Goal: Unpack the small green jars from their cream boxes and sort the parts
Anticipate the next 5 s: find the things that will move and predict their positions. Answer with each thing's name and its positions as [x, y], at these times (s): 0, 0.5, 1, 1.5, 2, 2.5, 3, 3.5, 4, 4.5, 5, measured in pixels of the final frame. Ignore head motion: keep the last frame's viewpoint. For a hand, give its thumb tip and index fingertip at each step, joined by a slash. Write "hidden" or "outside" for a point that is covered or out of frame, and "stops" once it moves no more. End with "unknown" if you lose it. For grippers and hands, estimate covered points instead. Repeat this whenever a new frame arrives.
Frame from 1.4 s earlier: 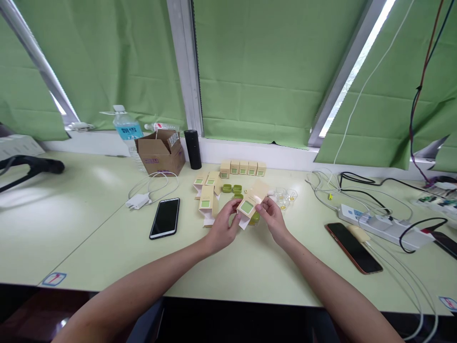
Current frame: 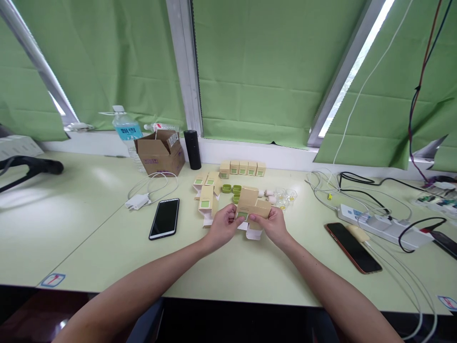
cream box with green label: [251, 210] [249, 209] [182, 192] [190, 200] stops
small green jar shell: [254, 217] [254, 217] [254, 217] [254, 217] [254, 217] [254, 217] [252, 215] [252, 214] [259, 209] [250, 203] [244, 199]
clear plastic jar cover: hidden hidden [253, 222] [253, 222] [253, 222] [253, 222] [251, 220] [251, 220] [249, 219] [254, 219] [275, 207]
left hand: [248, 217]/[241, 217] [243, 208]/[235, 216] [178, 191]/[173, 184] [187, 202]/[183, 195] [189, 200]/[182, 206] [219, 204]/[221, 198] [252, 224]/[254, 208] [251, 224]/[251, 207] [253, 224]/[252, 202] [249, 210]/[246, 199] [245, 206]/[241, 196]
right hand: [249, 216]/[249, 211] [251, 212]/[252, 205] [264, 201]/[260, 199] [261, 203]/[258, 202] [260, 204]/[256, 202] [264, 205]/[260, 204] [256, 216]/[255, 214] [254, 211]/[252, 215] [260, 202]/[259, 205] [258, 206]/[257, 206] [274, 204]/[271, 206]

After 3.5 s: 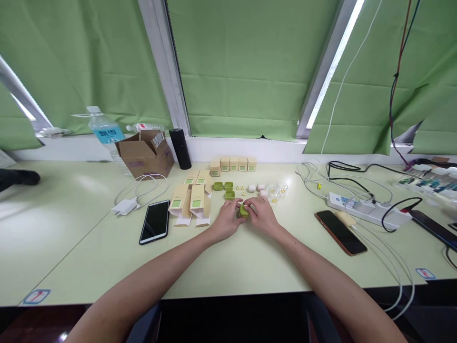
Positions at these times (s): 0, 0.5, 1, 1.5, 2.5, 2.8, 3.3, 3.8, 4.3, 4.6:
small green jar shell: [243, 210] [249, 204] [240, 199] [235, 195] [237, 196] [236, 198] [235, 204] stops
clear plastic jar cover: [243, 215] [242, 214] [245, 214] [266, 201] [286, 198] stops
left hand: [245, 219]/[244, 202] [246, 219]/[244, 198] [241, 206]/[238, 195] [237, 202]/[232, 193] [238, 203]/[233, 194] [239, 205]/[234, 199] [243, 209]/[237, 201] [239, 206]/[243, 196] [239, 205]/[245, 198] [236, 202]/[245, 197]
right hand: [247, 207]/[245, 210] [252, 197]/[251, 200] [249, 201]/[248, 201] [265, 198]/[262, 200] [294, 191]/[288, 190] [244, 208]/[237, 200] [245, 209]/[239, 202] [244, 208]/[241, 203] [244, 209]/[239, 200] [243, 208]/[238, 199]

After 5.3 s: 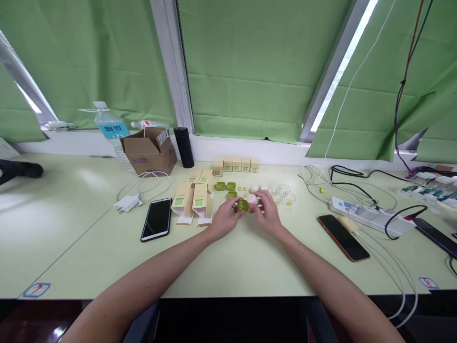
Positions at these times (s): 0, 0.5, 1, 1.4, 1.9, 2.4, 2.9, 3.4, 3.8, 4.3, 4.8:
small white jar insert: [252, 199] [261, 193] [255, 196] stops
right hand: [252, 203]/[250, 195] [260, 194]/[260, 187] [257, 198]/[255, 195] [257, 201]/[255, 192] [256, 203]/[253, 200] [247, 209]/[246, 193] [249, 207]/[246, 196] [248, 208]/[245, 197] [246, 212]/[243, 199] [246, 210]/[247, 195] [244, 211]/[245, 199]

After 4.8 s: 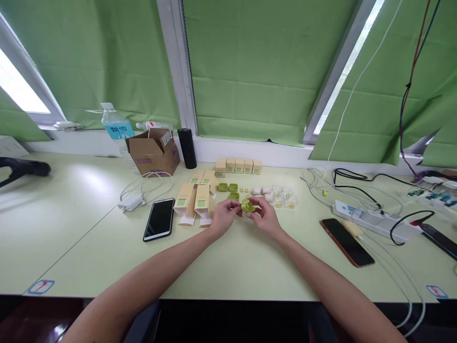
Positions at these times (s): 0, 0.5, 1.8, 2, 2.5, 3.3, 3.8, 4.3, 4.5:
small green jar shell: [248, 207] [249, 207] [244, 215] [245, 215] [246, 213] [224, 195] stops
left hand: [243, 207]/[241, 207] [243, 212]/[242, 199] [244, 221]/[245, 212] [244, 221]/[245, 213] [243, 215]/[245, 221] [216, 195]/[219, 200] [212, 200]/[214, 207] [210, 221]/[214, 225] [208, 223]/[214, 227]
right hand: [246, 213]/[247, 201] [250, 214]/[246, 200] [249, 197]/[246, 200] [246, 194]/[243, 198] [261, 201]/[256, 203] [257, 209]/[254, 211] stops

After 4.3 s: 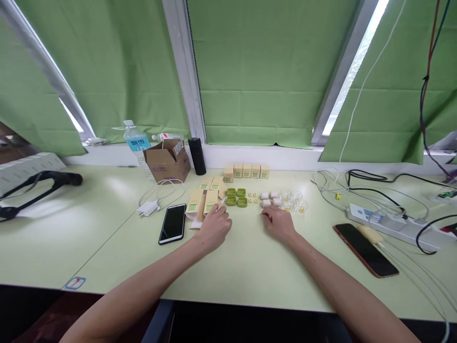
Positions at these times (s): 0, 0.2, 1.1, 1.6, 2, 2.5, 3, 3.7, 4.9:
cream box with green label: [228, 175] [228, 175] [228, 174] [241, 178] [257, 224] [255, 220] [252, 222] stops
left hand: [219, 226]/[224, 230] [218, 227]/[224, 231] [238, 182]/[234, 176] [248, 182]/[250, 177] [248, 231]/[254, 236] [245, 226]/[246, 222] [238, 228]/[243, 217] [250, 232]/[245, 219] [246, 231]/[252, 219]
right hand: [266, 216]/[263, 217] [266, 215]/[263, 217] [266, 215]/[263, 216] [266, 213]/[263, 215] [271, 210]/[266, 211] [268, 218]/[260, 204] [268, 221]/[260, 213] [266, 223]/[257, 216] [259, 228]/[250, 208]

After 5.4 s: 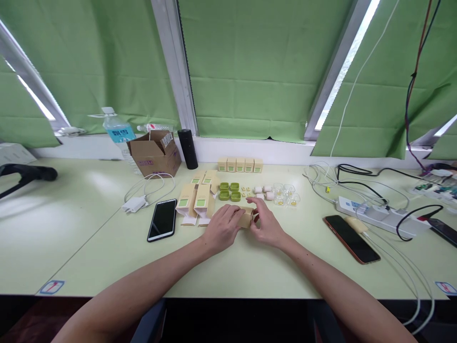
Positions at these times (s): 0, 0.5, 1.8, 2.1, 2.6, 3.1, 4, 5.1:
cream box with green label: [245, 217] [243, 213] [241, 214] [244, 216] [237, 206] [232, 199] [249, 205] [246, 207]
small green jar with clear cover: hidden hidden [246, 214] [253, 209] [263, 200] [253, 214] hidden [252, 220]
left hand: [238, 224]/[247, 214] [236, 222]/[241, 207] [240, 223]/[245, 202] [242, 225]/[251, 208] [232, 216]/[237, 197] [226, 201]/[226, 190] [237, 215]/[241, 198] [243, 225]/[242, 203]
right hand: [252, 225]/[245, 201] [258, 205]/[261, 192] [250, 215]/[254, 218] [249, 215]/[248, 216] [269, 194]/[270, 198] [255, 209]/[253, 210] [254, 209]/[255, 193] [249, 211]/[249, 200]

